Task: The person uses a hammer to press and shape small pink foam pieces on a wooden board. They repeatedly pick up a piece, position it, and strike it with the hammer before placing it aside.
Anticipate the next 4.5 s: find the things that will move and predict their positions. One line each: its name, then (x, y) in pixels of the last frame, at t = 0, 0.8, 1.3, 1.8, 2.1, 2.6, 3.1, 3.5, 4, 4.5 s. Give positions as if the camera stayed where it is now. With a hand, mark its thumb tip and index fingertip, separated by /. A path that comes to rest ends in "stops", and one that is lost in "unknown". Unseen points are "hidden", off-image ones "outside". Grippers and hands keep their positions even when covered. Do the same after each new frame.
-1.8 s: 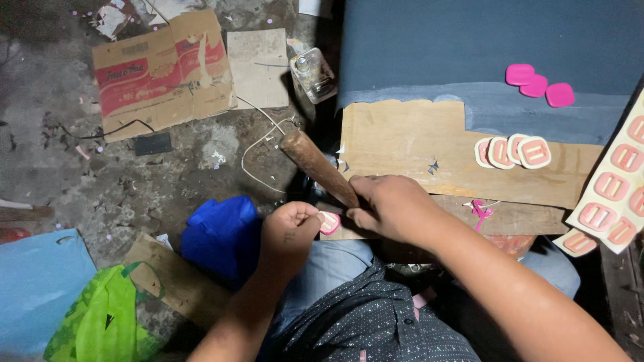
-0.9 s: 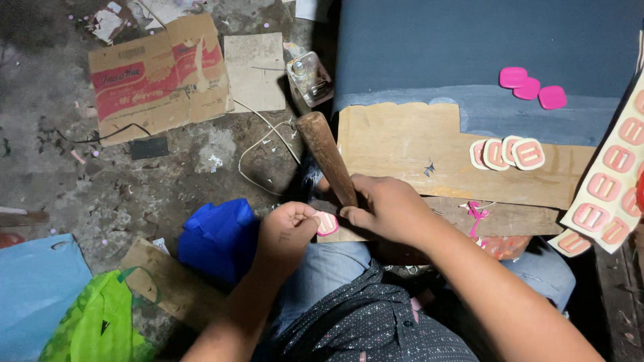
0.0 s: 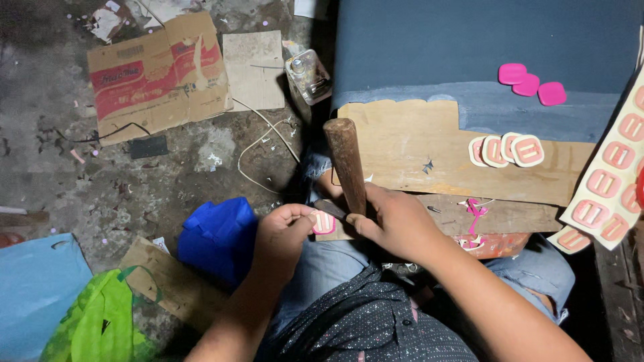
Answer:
wooden-handled hammer: (349, 176) (342, 172) (339, 181) (341, 190) (343, 173) (327, 165) (336, 168) (339, 171) (325, 188) (490, 250)
pink foam piece with sticker backing: (323, 222) (324, 224) (326, 225) (324, 225) (322, 221) (323, 221) (326, 222) (325, 223) (326, 224) (360, 224)
left hand: (314, 219)/(318, 217) (316, 217)/(318, 219) (312, 216)/(312, 218) (310, 216)/(310, 215) (320, 218)/(320, 211) (318, 218)/(319, 214) (318, 219)/(320, 220) (319, 219)/(318, 223) (317, 219)/(314, 222) (353, 220)/(352, 215)
right hand: (351, 223)/(351, 194) (349, 221)/(343, 193) (347, 224)/(350, 202) (350, 227)/(353, 205) (345, 220)/(347, 196) (340, 212)/(340, 187) (351, 214)/(347, 190) (356, 217)/(352, 193) (355, 221)/(359, 201) (448, 229)/(446, 209)

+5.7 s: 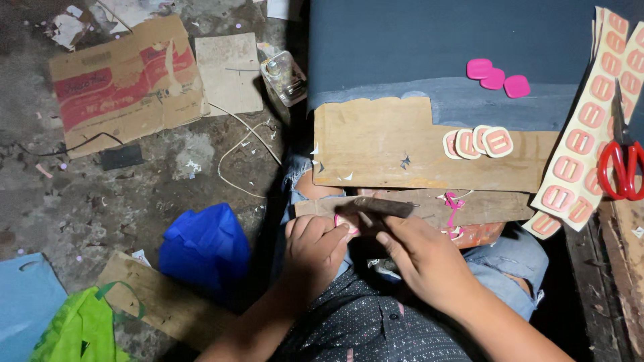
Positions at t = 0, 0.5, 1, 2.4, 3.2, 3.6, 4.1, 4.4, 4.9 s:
wooden-handled hammer: (394, 223) (393, 227) (409, 221) (409, 217) (425, 222) (395, 229) (416, 220) (429, 228) (406, 232)
left hand: (350, 237)/(350, 226) (351, 233)/(348, 227) (363, 244)/(343, 228) (347, 232)/(342, 223) (353, 234)/(347, 230) (358, 229)/(344, 222) (364, 240)/(346, 220) (354, 234)/(346, 215) (362, 235)/(346, 217)
right hand: (385, 241)/(381, 221) (391, 239)/(391, 225) (399, 239)/(395, 219) (387, 231)/(388, 229) (407, 236)/(401, 226) (395, 241)/(394, 237) (407, 239)/(402, 219) (404, 241)/(406, 231) (392, 248)/(393, 241)

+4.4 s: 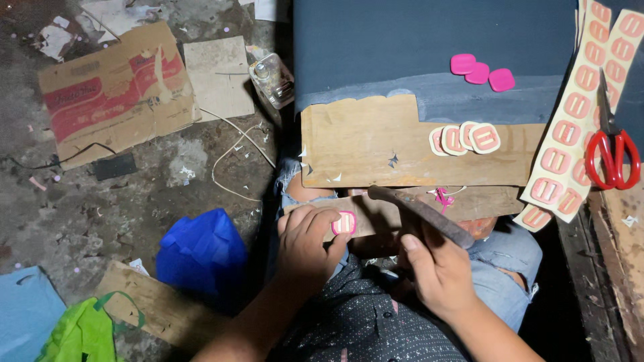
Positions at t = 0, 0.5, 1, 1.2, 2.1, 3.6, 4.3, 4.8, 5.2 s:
wooden-handled hammer: (418, 227) (396, 232) (397, 232) (423, 224) (443, 245) (468, 208) stops
pink foam piece with sticker backing: (344, 223) (344, 223) (346, 218) (341, 208) (356, 245) (486, 57) stops
pink foam piece with sticker backing: (484, 138) (484, 138) (484, 138) (484, 138) (484, 138) (484, 138) (446, 171) (371, 232) (363, 237)
left hand: (347, 235)/(338, 216) (355, 235)/(338, 218) (352, 231)/(346, 213) (341, 217)/(340, 202) (363, 245)/(365, 250) (350, 215)/(350, 194) (358, 217)/(363, 207) (369, 236)/(374, 223) (362, 233)/(366, 226)
right hand: (397, 240)/(399, 230) (385, 247)/(387, 240) (389, 249)/(389, 244) (417, 236)/(406, 227) (426, 225)/(408, 219) (500, 96)/(521, 81) (441, 180)/(444, 171) (381, 230)/(379, 227) (388, 230)/(376, 232)

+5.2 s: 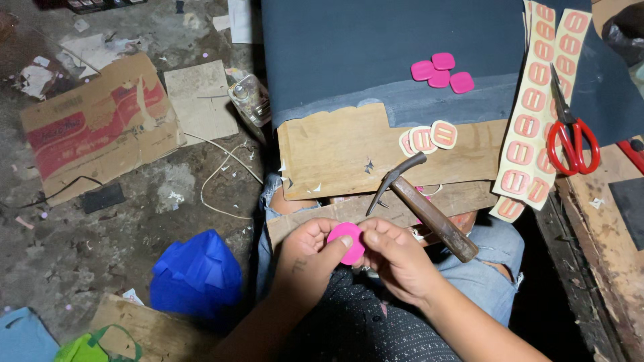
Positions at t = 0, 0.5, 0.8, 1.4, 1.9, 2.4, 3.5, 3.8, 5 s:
wooden-handled hammer: (423, 208) (423, 208) (423, 208) (423, 208) (423, 208) (423, 208) (353, 230) (333, 192) (267, 178)
pink foam piece with sticker backing: (346, 243) (354, 246) (353, 240) (356, 239) (349, 245) (349, 232) (286, 228) stops
left hand: (347, 239)/(351, 232) (360, 251)/(355, 227) (354, 248)/(357, 241) (354, 247)/(349, 225) (352, 248)/(353, 235) (337, 242)/(331, 226) (284, 224)/(286, 218) (286, 225)/(287, 219) (279, 228)/(283, 224)
right hand: (372, 234)/(362, 237) (371, 234)/(365, 238) (374, 236)/(367, 235) (379, 231)/(375, 233) (368, 240)/(360, 233) (359, 243)/(366, 237) (379, 238)/(399, 206) (334, 217)/(342, 200) (300, 222)/(311, 200)

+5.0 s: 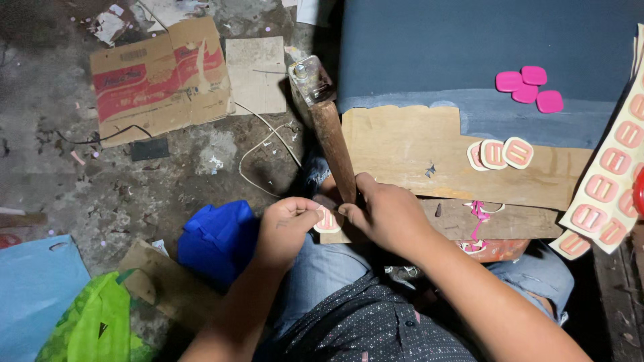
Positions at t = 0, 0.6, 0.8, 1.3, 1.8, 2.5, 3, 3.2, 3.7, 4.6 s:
wooden-handled hammer: (337, 161) (338, 172) (343, 169) (338, 177) (341, 177) (345, 175) (348, 170) (349, 173) (347, 176) (343, 171)

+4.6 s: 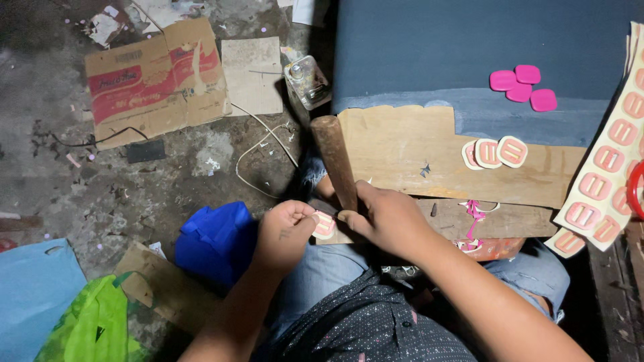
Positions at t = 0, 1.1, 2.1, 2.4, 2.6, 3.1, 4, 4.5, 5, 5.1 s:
wooden-handled hammer: (338, 171) (333, 170) (345, 174) (336, 170) (341, 182) (333, 171) (338, 169) (348, 181) (341, 172) (342, 171)

